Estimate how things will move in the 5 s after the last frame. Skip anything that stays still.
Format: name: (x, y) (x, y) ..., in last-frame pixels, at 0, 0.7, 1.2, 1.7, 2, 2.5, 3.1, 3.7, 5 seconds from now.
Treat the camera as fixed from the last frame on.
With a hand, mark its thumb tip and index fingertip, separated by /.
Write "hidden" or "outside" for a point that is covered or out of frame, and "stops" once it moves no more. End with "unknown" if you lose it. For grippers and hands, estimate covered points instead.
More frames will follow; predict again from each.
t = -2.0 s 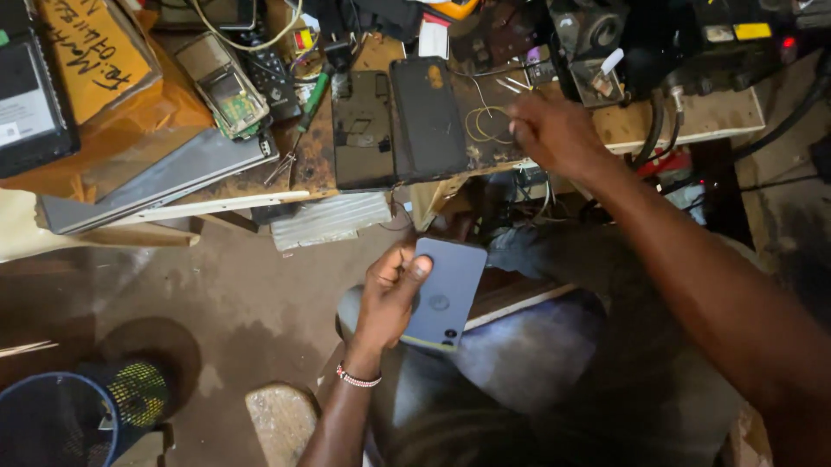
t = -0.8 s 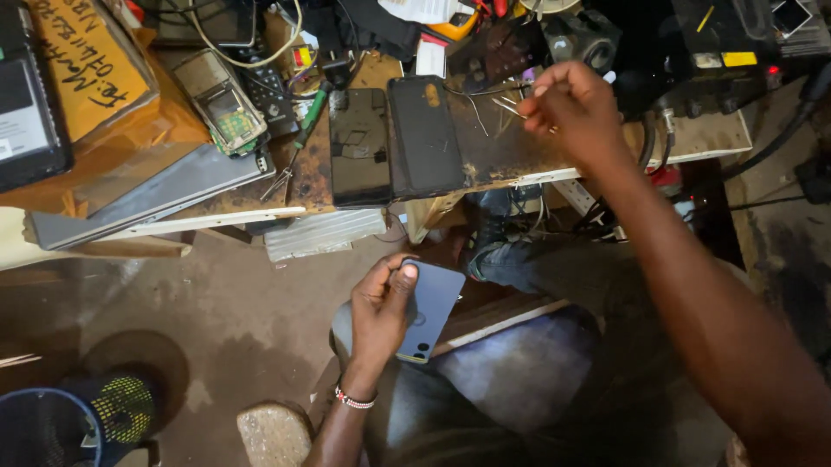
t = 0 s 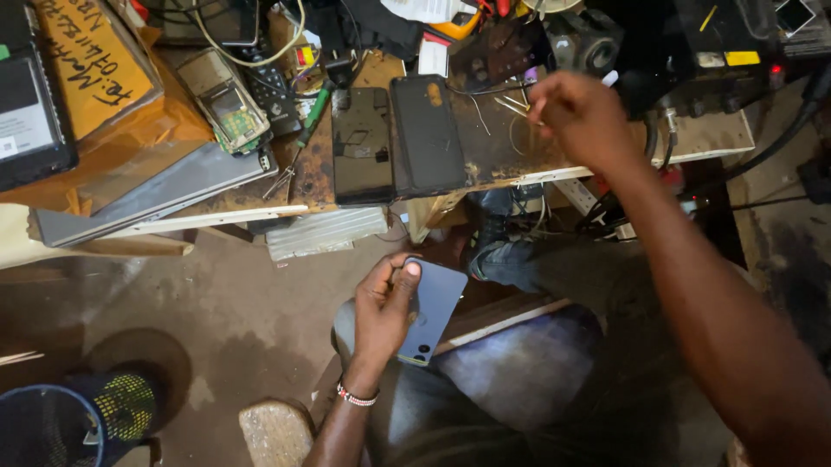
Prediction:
blue smartphone: (430, 310) (430, 312) (431, 312) (448, 322) (441, 319) (442, 323) (421, 316) (436, 307) (404, 315)
yellow rubber band: (522, 132) (527, 123) (524, 136) (411, 274) (410, 265) (417, 276) (419, 255) (427, 269) (405, 265)
yellow rubber band: (525, 130) (533, 117) (527, 140) (485, 152) (456, 161) (435, 187) (408, 222) hidden hidden
left hand: (414, 266)/(422, 263) (414, 266)/(422, 266) (415, 266)/(422, 263) (432, 275)/(393, 221) (426, 279)/(424, 270) (427, 280)/(429, 271) (394, 264)/(398, 259) (415, 276)/(406, 255) (362, 262)/(366, 261)
right hand: (546, 100)/(532, 102) (561, 86)/(546, 82) (554, 94)/(542, 90) (431, 242)/(411, 238) (499, 155)/(484, 131) (431, 267)/(438, 268) (457, 232)/(461, 252) (444, 270)/(453, 276) (435, 272)/(432, 277)

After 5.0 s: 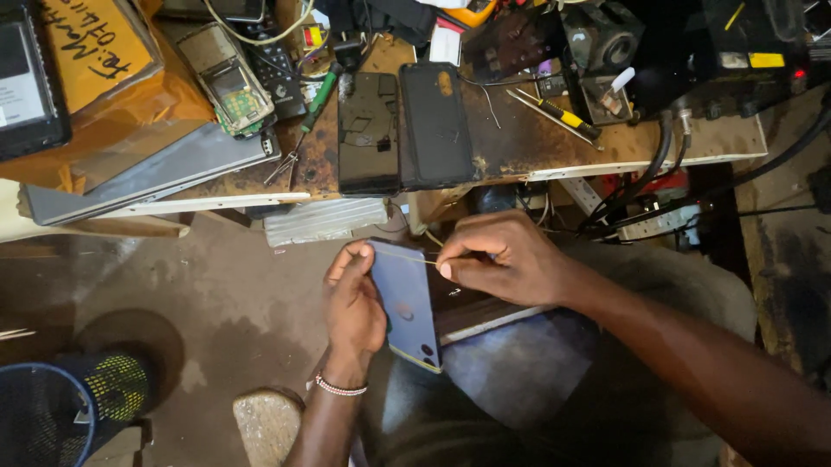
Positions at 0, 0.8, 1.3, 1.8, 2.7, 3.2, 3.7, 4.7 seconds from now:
blue smartphone: (405, 307) (436, 345) (411, 303) (408, 314) (410, 329) (374, 323) (425, 361) (394, 300)
yellow rubber band: (410, 257) (445, 286) (412, 254) (413, 265) (412, 280) (400, 299) (466, 331) (400, 247)
left hand: (365, 252)/(368, 251) (453, 298)/(453, 300) (385, 248)/(387, 246) (380, 252)/(382, 252) (396, 263)/(398, 255) (336, 258)/(361, 259) (448, 307)/(450, 308) (353, 242)/(360, 245)
right hand: (443, 266)/(440, 271) (442, 270)/(453, 275) (443, 271)/(442, 271) (444, 270)/(446, 275) (427, 301)/(430, 304) (457, 306)/(454, 305) (435, 265)/(451, 268) (453, 267)/(447, 271)

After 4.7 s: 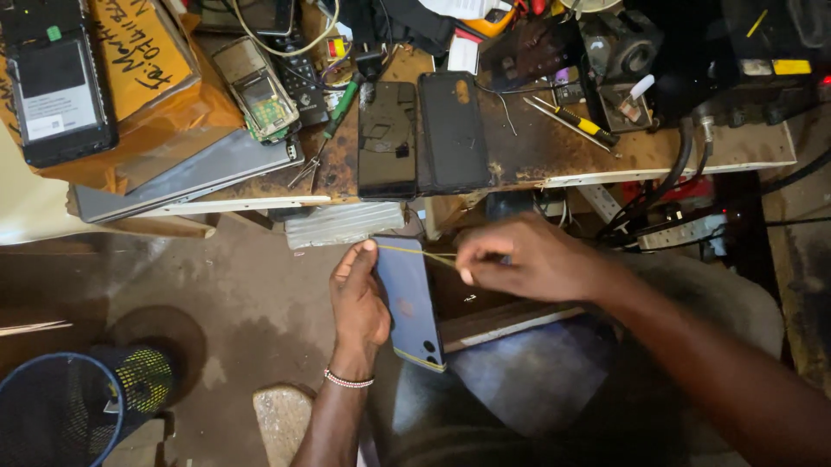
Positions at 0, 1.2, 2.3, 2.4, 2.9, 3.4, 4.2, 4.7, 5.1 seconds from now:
blue smartphone: (409, 304) (449, 351) (423, 308) (426, 309) (425, 317) (429, 316) (426, 321) (426, 334) (428, 330)
yellow rubber band: (415, 252) hidden (424, 256) (425, 255) (422, 260) (425, 258) (428, 267) (423, 279) (428, 279)
left hand: (371, 245)/(377, 248) (456, 276)/(458, 287) (393, 250)/(399, 248) (397, 249)/(404, 236) (391, 248)/(406, 253) (392, 258)/(400, 247) (406, 258)/(411, 252) (408, 267)/(421, 259) (409, 263)/(418, 253)
right hand: (467, 271)/(461, 275) (439, 287)/(450, 281) (450, 266)/(444, 252) (452, 266)/(444, 250) (451, 265)/(437, 253) (457, 258)/(442, 252) (453, 269)/(438, 257) (439, 290)/(439, 288) (440, 292)/(433, 294)

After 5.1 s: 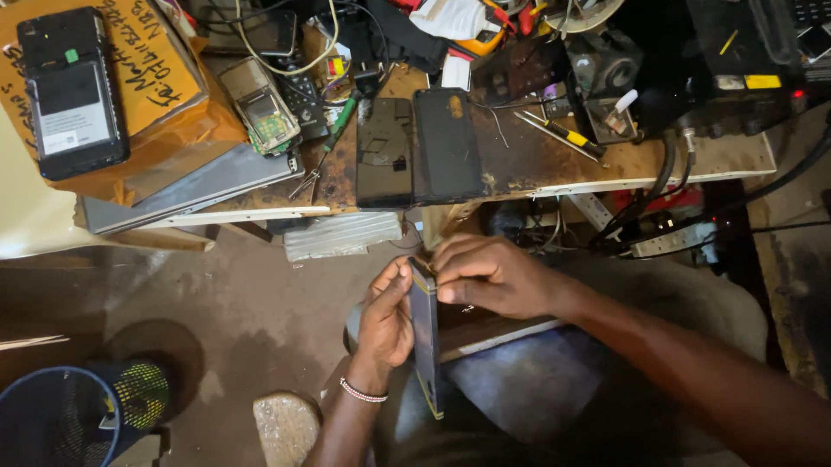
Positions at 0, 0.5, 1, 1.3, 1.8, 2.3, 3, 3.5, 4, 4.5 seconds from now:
blue smartphone: (426, 336) (415, 335) (413, 324) (412, 313) (408, 281) (409, 281) (404, 294) (405, 297) (409, 282) (417, 282)
yellow rubber band: (425, 284) (418, 285) (421, 284) (410, 265) (428, 270) (428, 270) (412, 265) (403, 259) (424, 272) (437, 271)
yellow rubber band: hidden hidden (468, 293) (465, 260) (480, 244) hidden hidden (483, 262) hidden hidden
left hand: (407, 269)/(415, 260) (396, 268)/(413, 261) (386, 262)/(391, 260) (373, 257)/(375, 258) (407, 281)/(377, 272) (407, 278)/(379, 271) (385, 269)/(362, 263) (362, 260)/(350, 258) (413, 287)/(386, 284) (428, 280)/(410, 272)
right hand: (436, 294)/(430, 296) (440, 278)/(440, 284) (483, 278)/(483, 302) (482, 237)/(478, 257) (474, 225)/(462, 226) (459, 243)/(441, 235) (460, 247)/(439, 235) (474, 249)/(468, 247) (462, 252)/(436, 232) (452, 268)/(426, 246)

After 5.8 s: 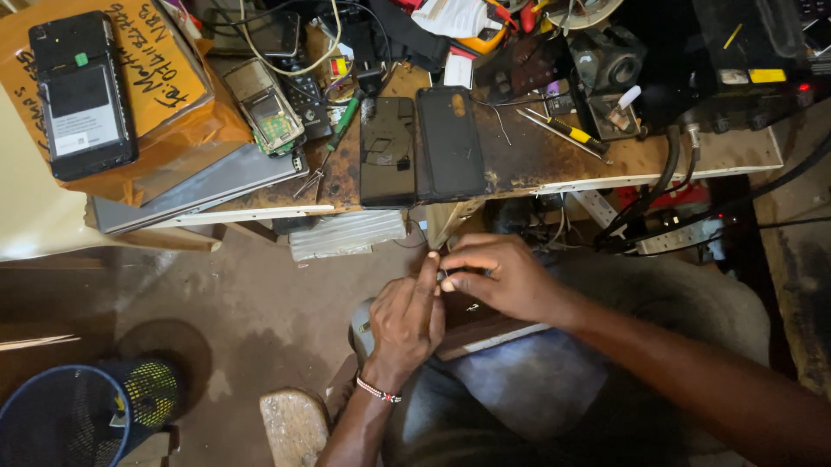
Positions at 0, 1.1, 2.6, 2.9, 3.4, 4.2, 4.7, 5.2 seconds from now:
blue smartphone: (439, 288) (465, 309) (458, 315) (433, 310) (437, 265) (419, 256) (414, 267) (418, 279)
yellow rubber band: (444, 275) hidden (471, 290) (436, 263) (443, 212) (411, 192) (399, 207) (403, 215)
left hand: (431, 286)/(438, 254) (454, 295)/(458, 290) (443, 279)/(448, 274) (401, 264)/(401, 249) (401, 261)/(406, 250) (400, 266)/(401, 243) (396, 266)/(396, 252) (406, 274)/(408, 254)
right hand: (444, 278)/(433, 266) (466, 286)/(477, 289) (462, 259)/(456, 272) (457, 253)/(459, 260) (462, 239)/(452, 236) (447, 258)/(443, 265) (438, 277)/(428, 275) (446, 259)/(428, 249)

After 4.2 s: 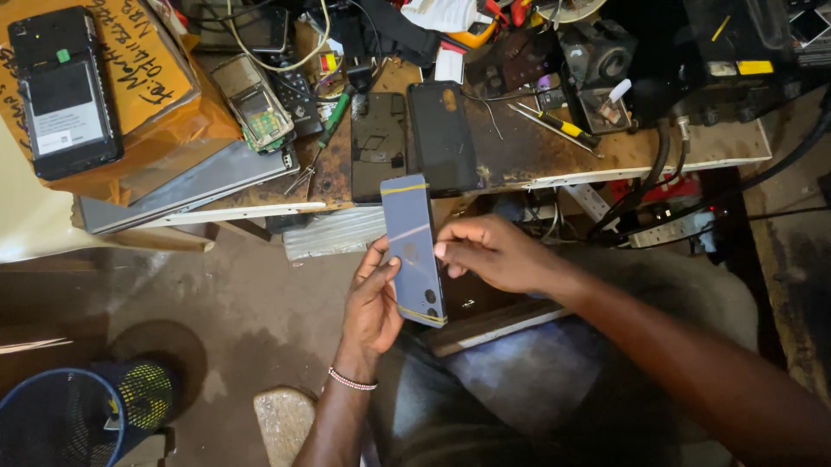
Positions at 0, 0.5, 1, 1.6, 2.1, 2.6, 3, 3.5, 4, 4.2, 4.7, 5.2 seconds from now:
blue smartphone: (413, 252) (407, 263) (411, 275) (411, 284) (461, 302) (403, 260) (409, 268) (416, 262) (395, 277) (396, 271) (430, 290) (463, 308)
yellow rubber band: (404, 188) (391, 203) (396, 210) (401, 223) (486, 258) (391, 200) (406, 206) (401, 204) (389, 215) (386, 213) hidden hidden
yellow rubber band: (438, 261) (431, 259) (424, 258) (437, 266) (434, 265) (431, 264) (426, 266) (432, 272) (418, 286) (433, 286) (450, 296) (465, 305)
left hand: (394, 262)/(394, 239) (390, 262)/(389, 249) (399, 270)/(401, 250) (401, 278)/(409, 256) (442, 294)/(443, 269) (382, 256)/(380, 245) (391, 265)/(394, 256) (398, 257)/(404, 248) (400, 274)/(423, 268) (394, 267)/(414, 263) (412, 288)/(412, 287) (443, 276)/(443, 294)
right hand: (440, 253)/(437, 260) (431, 273)/(421, 271) (439, 254)/(422, 245) (445, 236)/(437, 239) (476, 210)/(461, 222) (448, 260)/(451, 267) (439, 267)/(441, 265) (441, 278)/(447, 286) (440, 281)/(446, 282) (479, 285)/(476, 303) (461, 241)/(463, 244) (447, 274)/(470, 278)

